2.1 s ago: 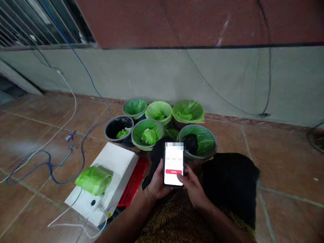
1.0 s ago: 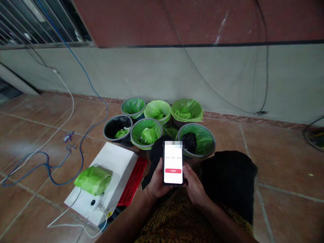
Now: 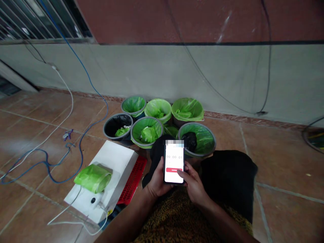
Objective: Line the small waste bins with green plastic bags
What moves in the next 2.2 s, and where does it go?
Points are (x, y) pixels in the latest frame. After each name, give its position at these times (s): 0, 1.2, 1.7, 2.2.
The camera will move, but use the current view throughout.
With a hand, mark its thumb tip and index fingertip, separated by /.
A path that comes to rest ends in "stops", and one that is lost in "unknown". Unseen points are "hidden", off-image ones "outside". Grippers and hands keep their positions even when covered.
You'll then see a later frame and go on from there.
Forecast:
smartphone: (174, 163) (119, 159) stops
left hand: (164, 157)/(183, 161) (116, 159)/(126, 154) (112, 166)/(123, 160) (112, 174)/(118, 171)
right hand: (177, 169)/(177, 162) (127, 158)/(128, 164) (130, 155)/(129, 162) (128, 159)/(124, 166)

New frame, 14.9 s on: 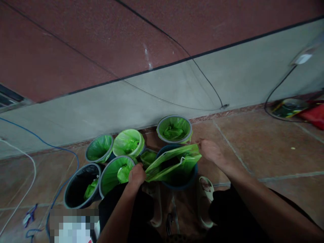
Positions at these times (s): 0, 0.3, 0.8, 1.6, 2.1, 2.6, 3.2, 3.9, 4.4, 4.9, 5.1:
green drawstring plastic bag: (173, 164) (175, 164) (174, 162) (163, 164) (170, 165) (172, 163) (170, 161) (172, 166) (171, 167) (174, 168) (174, 169)
left hand: (143, 171)/(144, 168) (162, 158)/(159, 150) (165, 150)/(166, 152) (168, 137)/(170, 141) (174, 153)/(178, 156) (172, 147)/(176, 149) (183, 167)/(186, 169) (174, 153)/(173, 159) (174, 156)/(176, 159) (175, 156)/(181, 154) (175, 156)/(180, 152)

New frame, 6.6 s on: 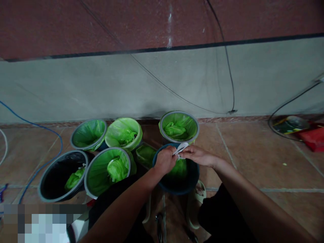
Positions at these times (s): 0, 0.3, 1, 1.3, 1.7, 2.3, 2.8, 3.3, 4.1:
left hand: (176, 155)/(176, 156) (177, 157)/(177, 157) (176, 154)/(175, 156) (170, 154)/(169, 156) (175, 149)/(176, 155) (182, 157)/(183, 160) (175, 151)/(178, 155) (176, 154)/(175, 153) (174, 155)/(179, 154)

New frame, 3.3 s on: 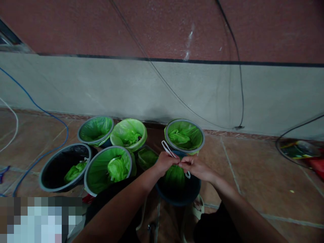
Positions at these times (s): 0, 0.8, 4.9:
green drawstring plastic bag: (175, 175) (177, 179) (155, 131)
dark blue waste bin: (178, 181) (178, 181) (159, 161)
left hand: (180, 162)/(179, 161) (178, 162)/(183, 163) (156, 155)/(158, 154)
right hand: (179, 164)/(183, 171) (183, 165)/(180, 167) (153, 135)/(160, 128)

